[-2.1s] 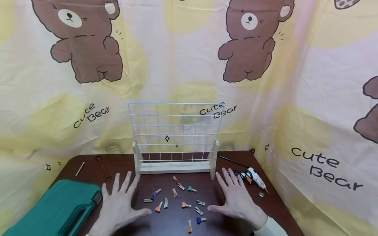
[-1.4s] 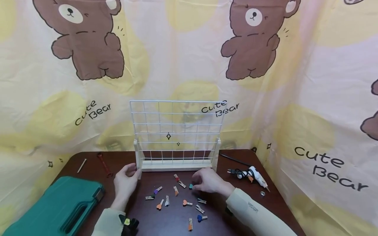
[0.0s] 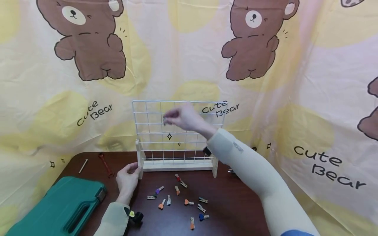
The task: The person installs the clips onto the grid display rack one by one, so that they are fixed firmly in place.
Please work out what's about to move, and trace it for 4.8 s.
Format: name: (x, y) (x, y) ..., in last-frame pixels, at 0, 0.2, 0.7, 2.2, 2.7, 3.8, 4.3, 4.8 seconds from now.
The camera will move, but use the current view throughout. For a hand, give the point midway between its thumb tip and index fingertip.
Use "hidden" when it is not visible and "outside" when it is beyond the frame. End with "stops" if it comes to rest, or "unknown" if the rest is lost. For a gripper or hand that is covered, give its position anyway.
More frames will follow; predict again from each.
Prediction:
teal heart clip: (165, 121) (150, 103) (136, 101) stops
pink heart clip: (183, 184) (183, 184) (183, 184) (184, 182) (174, 145) (143, 100) stops
right hand: (166, 121) (151, 101) (136, 97) (187, 182) (177, 150) (143, 95) (168, 127) (181, 177)

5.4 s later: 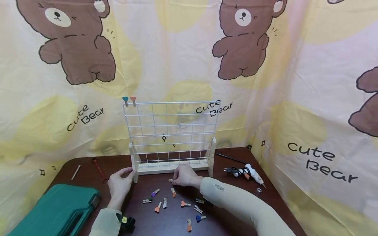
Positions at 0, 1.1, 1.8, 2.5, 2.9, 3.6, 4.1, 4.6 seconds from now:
red heart clip: (171, 180) (144, 101) (140, 101) stops
sky blue heart clip: (200, 201) (200, 201) (200, 201) (200, 201) (198, 199) (186, 154) (151, 99) (148, 99)
right hand: (176, 183) (145, 99) (145, 98) (197, 189) (201, 200) (187, 156) (153, 100) (149, 99)

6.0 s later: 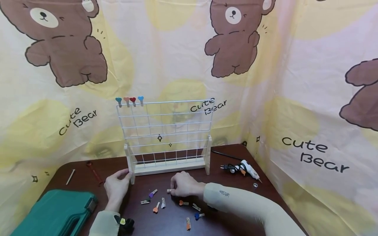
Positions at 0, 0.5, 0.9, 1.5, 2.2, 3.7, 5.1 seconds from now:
orange heart clip: (169, 191) (171, 143) (159, 106) (149, 100) stops
orange heart clip: (184, 203) (184, 203) (184, 203) (184, 203) (184, 203) (157, 99) (156, 100)
right hand: (174, 192) (172, 144) (160, 106) (153, 95) (183, 192) (158, 97) (195, 206)

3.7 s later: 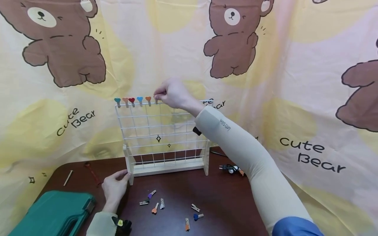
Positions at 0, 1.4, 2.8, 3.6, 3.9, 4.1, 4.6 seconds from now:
pale blue heart clip: (196, 208) (192, 205) (163, 100) stops
navy heart clip: (198, 216) (198, 216) (198, 216) (196, 216) (190, 184) (180, 141) (169, 100)
right hand: (157, 97) (194, 206) (172, 109) (197, 215) (190, 186) (181, 142) (169, 97)

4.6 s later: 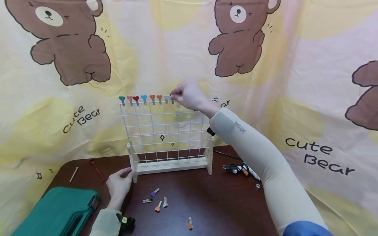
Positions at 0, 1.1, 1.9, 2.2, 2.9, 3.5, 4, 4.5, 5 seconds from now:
orange heart clip: (190, 224) (190, 223) (193, 174) (192, 117) (181, 98) stops
pale blue heart clip: (165, 202) (165, 202) (165, 202) (165, 202) (165, 202) (165, 202) (165, 201) (175, 175) (188, 97)
right hand: (173, 96) (191, 222) (194, 173) (192, 116) (182, 95) (171, 178) (170, 204) (177, 174) (189, 95)

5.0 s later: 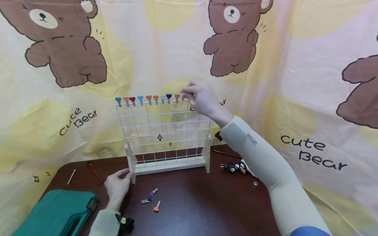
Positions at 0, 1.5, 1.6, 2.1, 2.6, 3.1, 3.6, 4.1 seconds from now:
purple heart clip: (154, 193) (151, 193) (152, 190) (173, 139) (191, 94) stops
right hand: (185, 95) (154, 194) (156, 191) (174, 140) (192, 93) (192, 94) (166, 184) (159, 212)

